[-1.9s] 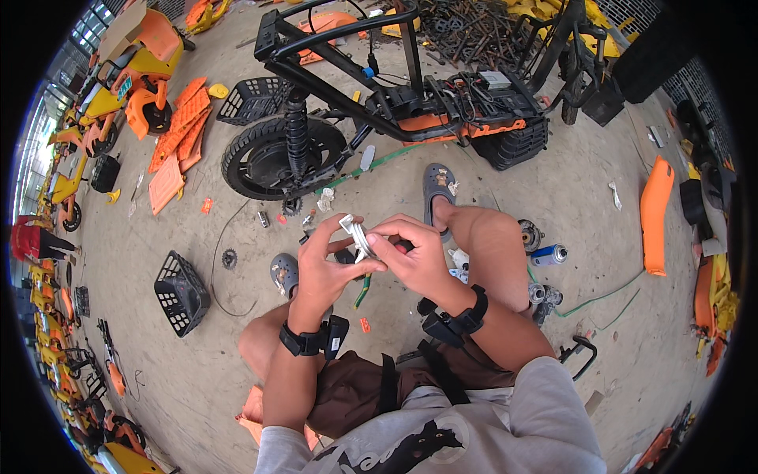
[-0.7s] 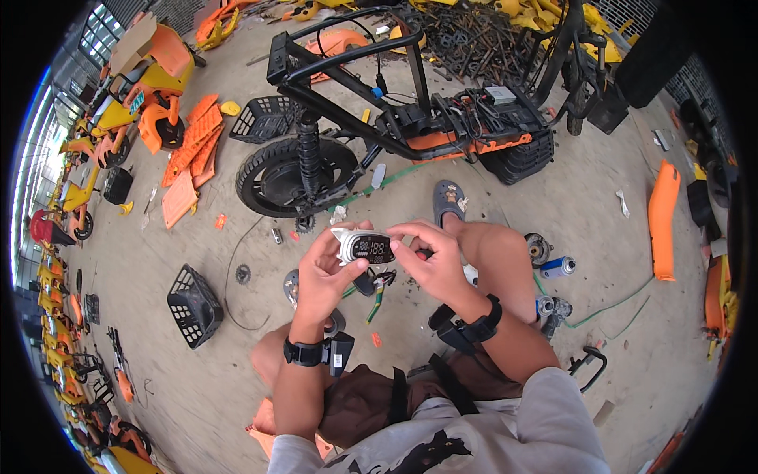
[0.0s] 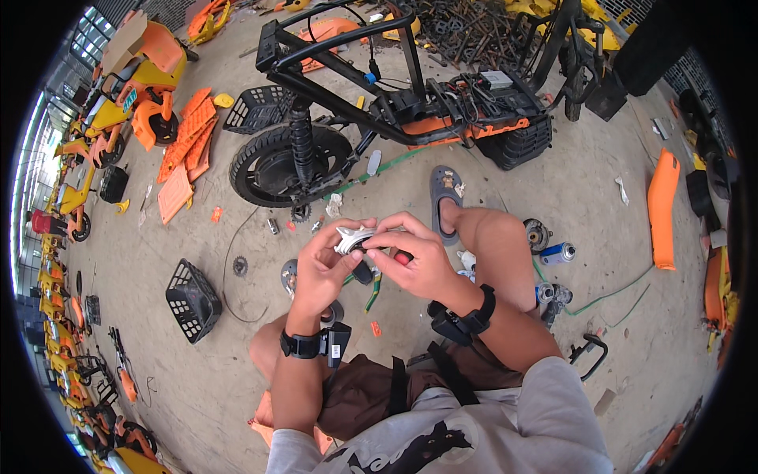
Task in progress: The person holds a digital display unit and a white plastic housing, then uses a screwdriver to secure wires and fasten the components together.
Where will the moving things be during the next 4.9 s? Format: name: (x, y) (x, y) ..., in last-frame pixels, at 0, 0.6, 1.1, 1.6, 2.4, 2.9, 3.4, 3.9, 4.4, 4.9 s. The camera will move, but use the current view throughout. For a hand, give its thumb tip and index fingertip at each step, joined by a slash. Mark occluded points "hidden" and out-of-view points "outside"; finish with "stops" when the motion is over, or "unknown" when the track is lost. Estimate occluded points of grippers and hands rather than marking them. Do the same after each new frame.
digital display unit in white plastic housing: (358, 241) (359, 233) (363, 239) (365, 244) (366, 253) (366, 254) (355, 247) (342, 241) stops
screwdriver with red and black handle: (403, 257) (411, 253) (404, 262) (403, 269) (403, 281) (402, 282) (406, 266) (409, 252) (406, 247) (407, 258)
left hand: (363, 253)/(360, 223) (350, 249)/(339, 220) (353, 262)/(339, 249) (353, 269)/(341, 262) (353, 281)/(338, 283) (350, 282)/(335, 285) (343, 273)/(321, 274) (327, 265)/(304, 260) (321, 261)/(299, 246) (341, 249)/(334, 221)
right hand: (375, 255)/(369, 243) (381, 253)/(373, 244) (377, 258)/(373, 247) (374, 264)/(374, 256) (374, 277)/(372, 269) (373, 277)/(373, 269) (377, 260)/(375, 252) (382, 247)/(379, 240) (380, 239)/(381, 223) (373, 237)/(368, 229)

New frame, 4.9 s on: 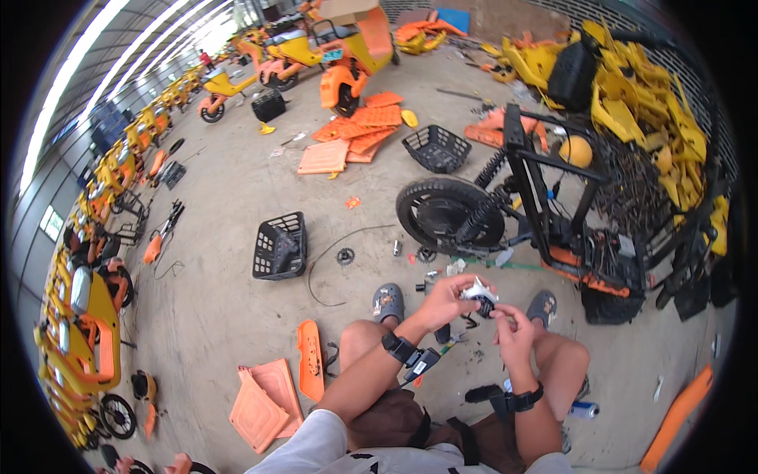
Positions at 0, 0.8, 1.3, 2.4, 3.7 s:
digital display unit in white plastic housing: (481, 297) (469, 348) (471, 354) (463, 344) hidden
screwdriver with red and black handle: (512, 341) (496, 351) hidden hidden hidden
left hand: (479, 306)/(489, 284) (467, 325)/(473, 302) (474, 345)/(479, 335) (470, 356)/(467, 344) (484, 364)/(484, 345)
right hand: (500, 312)/(499, 305) (496, 311)/(491, 318) (484, 327)/(482, 330) (468, 331)/(468, 326) (465, 336)/(470, 332)

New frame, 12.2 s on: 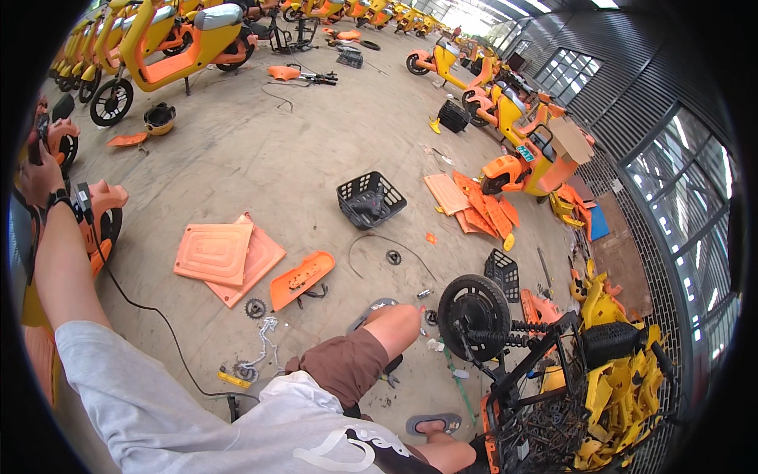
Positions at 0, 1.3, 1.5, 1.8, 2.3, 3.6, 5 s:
digital display unit in white plastic housing: (36, 142) (54, 122) (119, 63) outside (488, 319) (476, 335) (474, 336)
screwdriver with red and black handle: (43, 126) hidden hidden outside (489, 286) (477, 316) (481, 327)
left hand: (41, 145)/(32, 162) (92, 107)/(87, 121) (135, 51)/(130, 65) outside (494, 278)/(491, 291) (485, 315)/(479, 319) (482, 324)/(475, 326)

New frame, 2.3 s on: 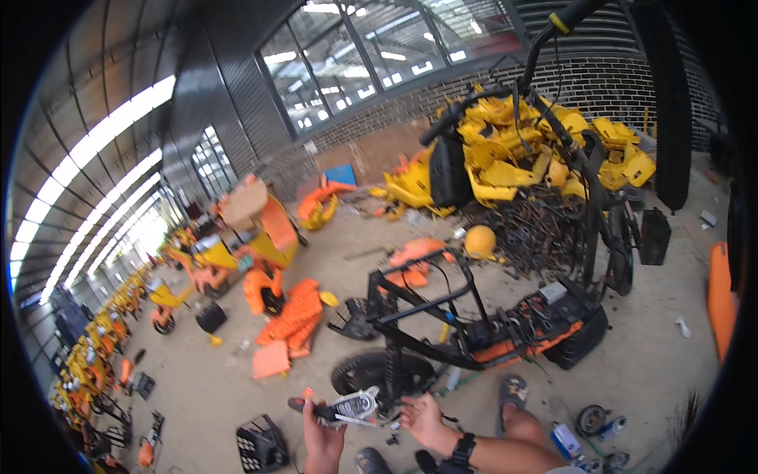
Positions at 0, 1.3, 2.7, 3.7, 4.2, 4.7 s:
digital display unit in white plastic housing: (354, 408) (377, 415) (383, 411) (383, 407) (375, 409) (373, 404)
screwdriver with red and black handle: (313, 408) (357, 410) (373, 404) (429, 388) (415, 385) (414, 383)
left hand: (303, 402)/(320, 403) (355, 403)/(365, 403) (368, 404)/(373, 407) (359, 410)/(360, 398) (351, 409)/(349, 399) (363, 410)/(329, 395)
right hand: (419, 397)/(406, 400) (387, 419)/(391, 411) (394, 397)/(387, 393) (429, 381)/(420, 374) (398, 391)/(402, 386) (400, 392)/(405, 382)

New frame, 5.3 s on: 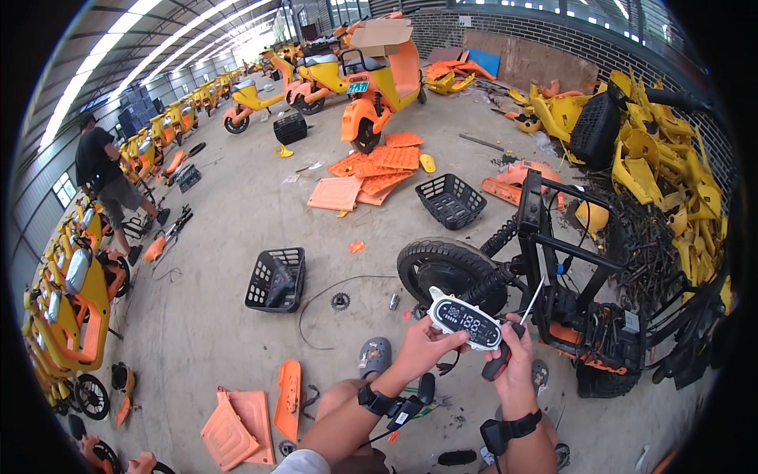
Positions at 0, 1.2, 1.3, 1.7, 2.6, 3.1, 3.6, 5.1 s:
digital display unit in white plastic housing: (464, 322) (469, 320) (460, 322) (455, 324) (439, 310) (446, 313) (448, 315) (462, 325)
screwdriver with red and black handle: (510, 338) (519, 334) (514, 333) (508, 334) (491, 340) (487, 344) (489, 347) (496, 345)
left hand: (463, 333)/(463, 324) (463, 340)/(466, 344) (464, 345)/(464, 345) (462, 346)/(463, 340) (436, 323)/(444, 319) (451, 332)/(453, 326) (454, 329)/(457, 328) (460, 348)/(441, 320)
right hand: (508, 326)/(509, 315) (509, 321)/(510, 315) (504, 322)/(505, 314) (497, 325)/(497, 316) (467, 340)/(476, 326) (464, 345)/(475, 333) (466, 344)/(477, 335) (474, 338)/(482, 327)

